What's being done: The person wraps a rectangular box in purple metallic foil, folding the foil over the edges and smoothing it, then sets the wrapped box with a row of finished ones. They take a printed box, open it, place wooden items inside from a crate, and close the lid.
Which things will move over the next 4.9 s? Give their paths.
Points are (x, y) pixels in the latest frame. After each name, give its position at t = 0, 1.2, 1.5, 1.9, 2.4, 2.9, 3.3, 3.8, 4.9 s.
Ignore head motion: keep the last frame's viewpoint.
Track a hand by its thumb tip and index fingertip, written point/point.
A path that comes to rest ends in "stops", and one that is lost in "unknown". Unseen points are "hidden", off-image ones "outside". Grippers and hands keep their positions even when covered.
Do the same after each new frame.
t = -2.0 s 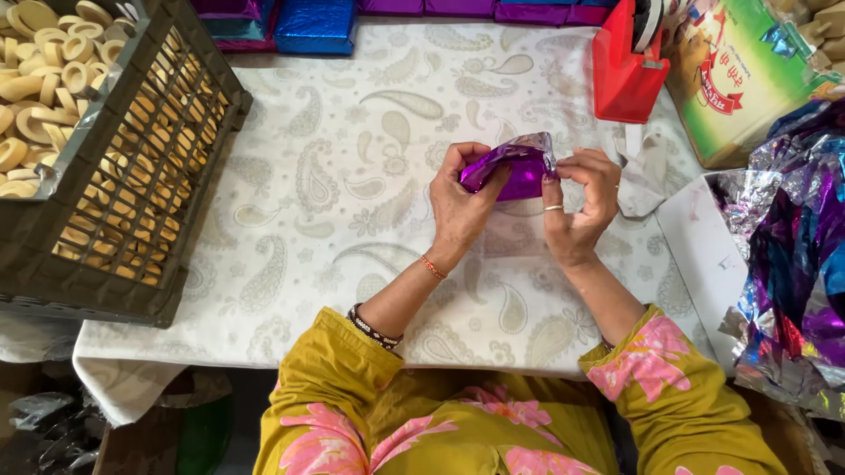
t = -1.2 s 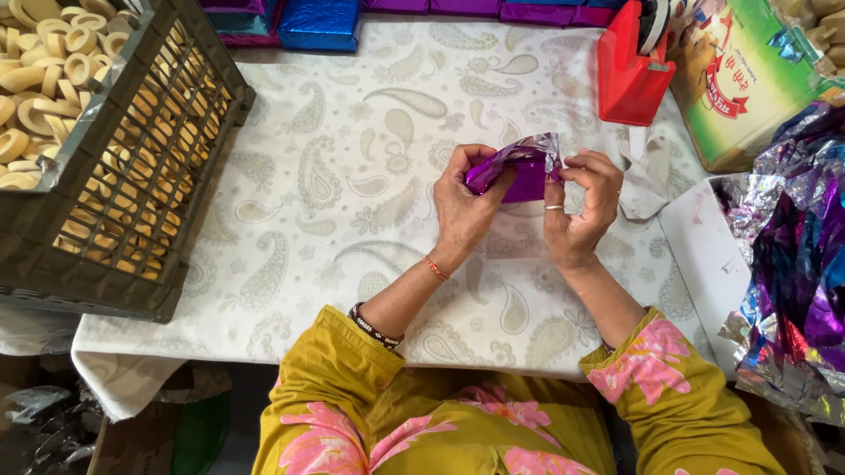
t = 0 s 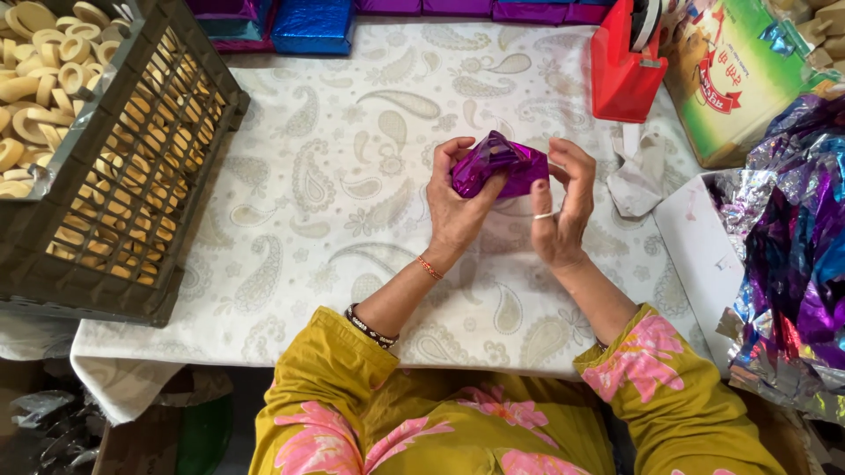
left hand: (504, 176)/(472, 141) (503, 113)/(512, 113) (483, 179)/(436, 124) (511, 181)/(468, 131) (516, 172)/(468, 126) (492, 180)/(450, 147) (475, 170)/(463, 175) (478, 182)/(463, 170) (487, 194)/(445, 140)
right hand: (538, 179)/(553, 151) (527, 177)/(533, 153) (528, 177)/(532, 154) (534, 172)/(542, 152) (532, 175)/(541, 151) (535, 171)/(536, 161) stops

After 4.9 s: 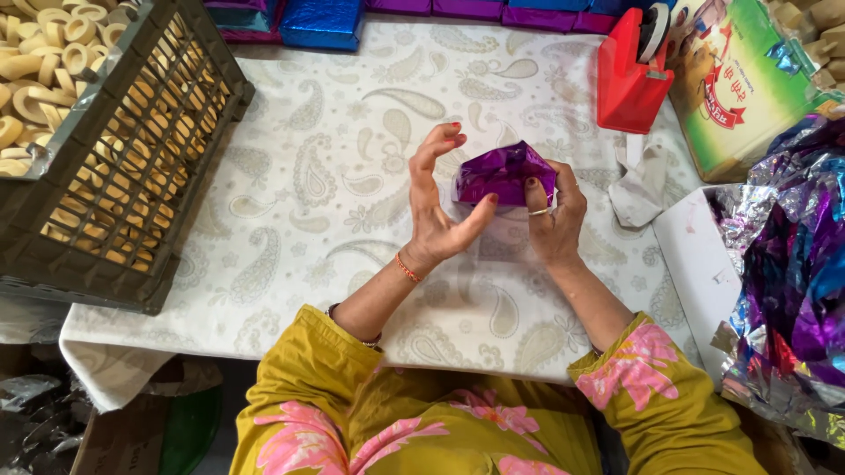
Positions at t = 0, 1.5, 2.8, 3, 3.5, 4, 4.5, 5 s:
left hand: (490, 195)/(451, 139) (490, 184)/(485, 182) (494, 180)/(493, 148) (497, 179)/(474, 137) (503, 177)/(485, 158) (497, 175)/(498, 156) (496, 178)/(500, 171) (490, 184)/(503, 171)

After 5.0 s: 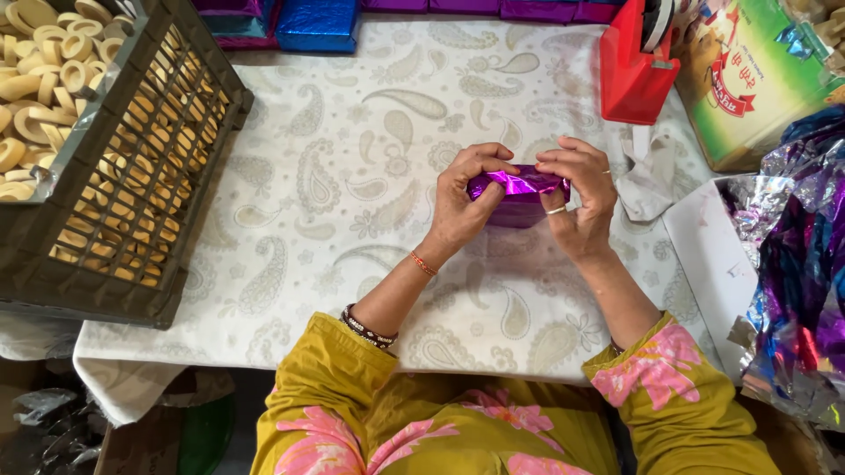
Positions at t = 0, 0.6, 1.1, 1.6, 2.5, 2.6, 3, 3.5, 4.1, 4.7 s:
left hand: (499, 186)/(512, 172) (499, 185)/(510, 169) (504, 189)/(509, 171) (509, 200)/(511, 174) (504, 201)/(512, 179) (507, 199)/(514, 180) (509, 197)/(512, 168) (509, 189)/(508, 174) stops
right hand: (536, 184)/(541, 168) (513, 202)/(538, 168) (517, 198)/(537, 165) (524, 189)/(538, 164) (538, 195)/(534, 173) (534, 193)/(536, 172) (535, 188)/(540, 178) (536, 184)/(544, 177) (546, 175)/(546, 173) (547, 182)/(540, 172)

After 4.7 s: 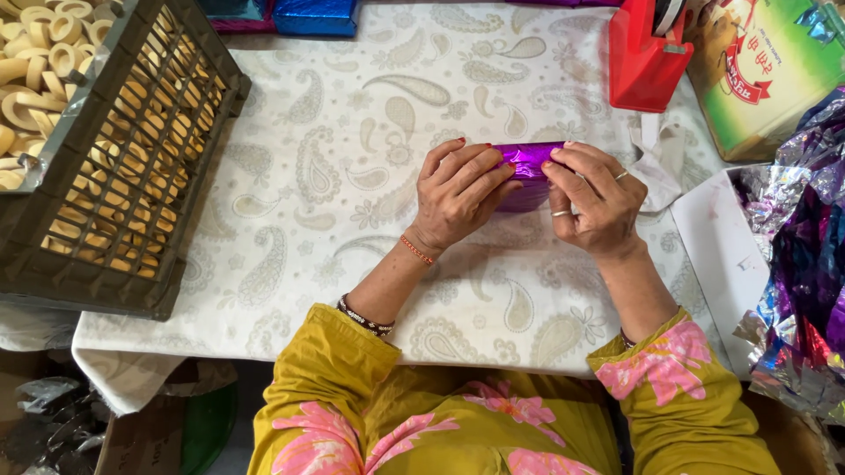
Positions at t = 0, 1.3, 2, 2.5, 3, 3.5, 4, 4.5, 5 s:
purple foil-wrapped box: (522, 173) (517, 168) (498, 152) (500, 153) (519, 164) (513, 164) (490, 141) (503, 151) (514, 156)
left hand: (517, 179)/(507, 168) (501, 170)/(510, 153) (472, 144)/(478, 132) (472, 142)/(476, 129) (496, 165)/(512, 152) (495, 169)/(511, 154) (459, 129)/(463, 110) (479, 145)/(489, 130) (491, 165)/(509, 153)
right hand: (554, 174)/(546, 163) (535, 168)/(536, 149) (590, 146)/(594, 129) (579, 156)/(583, 133) (544, 162)/(544, 142) (548, 162)/(549, 148) (588, 143)/(591, 131) (587, 143)/(584, 135) (598, 122)/(595, 109)

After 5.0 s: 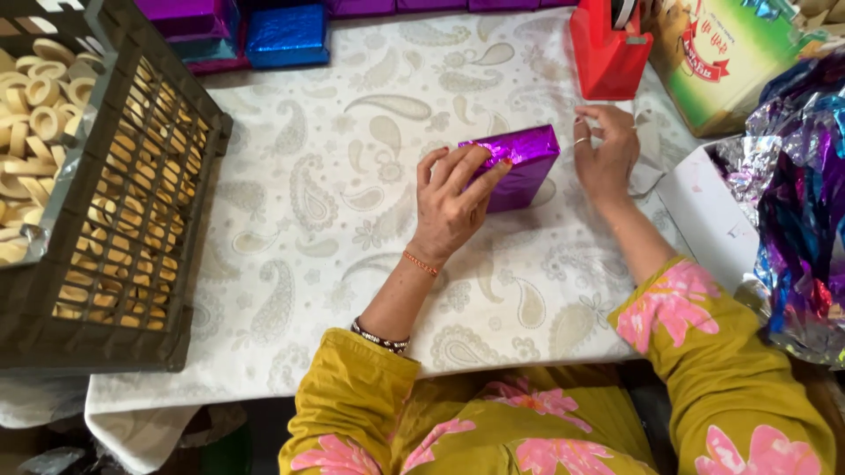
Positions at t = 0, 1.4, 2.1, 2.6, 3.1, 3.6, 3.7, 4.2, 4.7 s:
right hand: (580, 121)/(577, 110) (640, 28)/(639, 30) (650, 36)/(647, 32) (640, 56)/(643, 50) (635, 68)/(647, 63) (671, 32)/(644, 63) (654, 36)/(641, 61) (641, 59)/(639, 65) (643, 58)/(641, 64)

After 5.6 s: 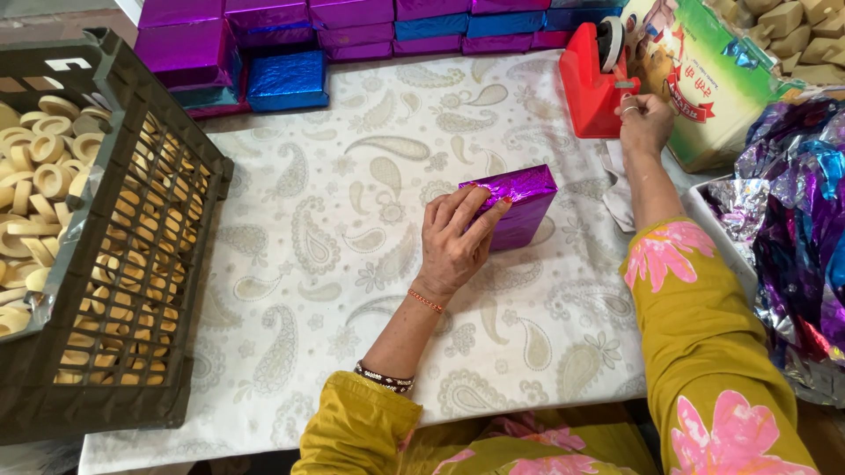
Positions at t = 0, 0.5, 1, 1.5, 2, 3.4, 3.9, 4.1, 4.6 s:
purple foil-wrapped box: (508, 206) (512, 206) (507, 209) (508, 211) (510, 208) (502, 204) (490, 195) (489, 195) (486, 173)
piece of clear tape: (629, 96) (632, 93) (547, 183) (512, 205) (514, 205) hidden hidden hidden hidden
left hand: (495, 216)/(507, 199) (493, 215)/(509, 199) (494, 215)/(500, 200) (494, 217)/(494, 201) (494, 222)/(508, 196) (487, 216)/(454, 174) (467, 205)/(427, 171) (466, 204)/(430, 170) (453, 194)/(419, 176)
right hand: (625, 93)/(623, 102) (633, 91)/(630, 100) (560, 178)/(554, 185) (518, 207)/(514, 212) (516, 209)/(514, 215) (544, 189)/(531, 192) (520, 192)/(515, 181) (512, 207)/(514, 178) (504, 211)/(531, 170)

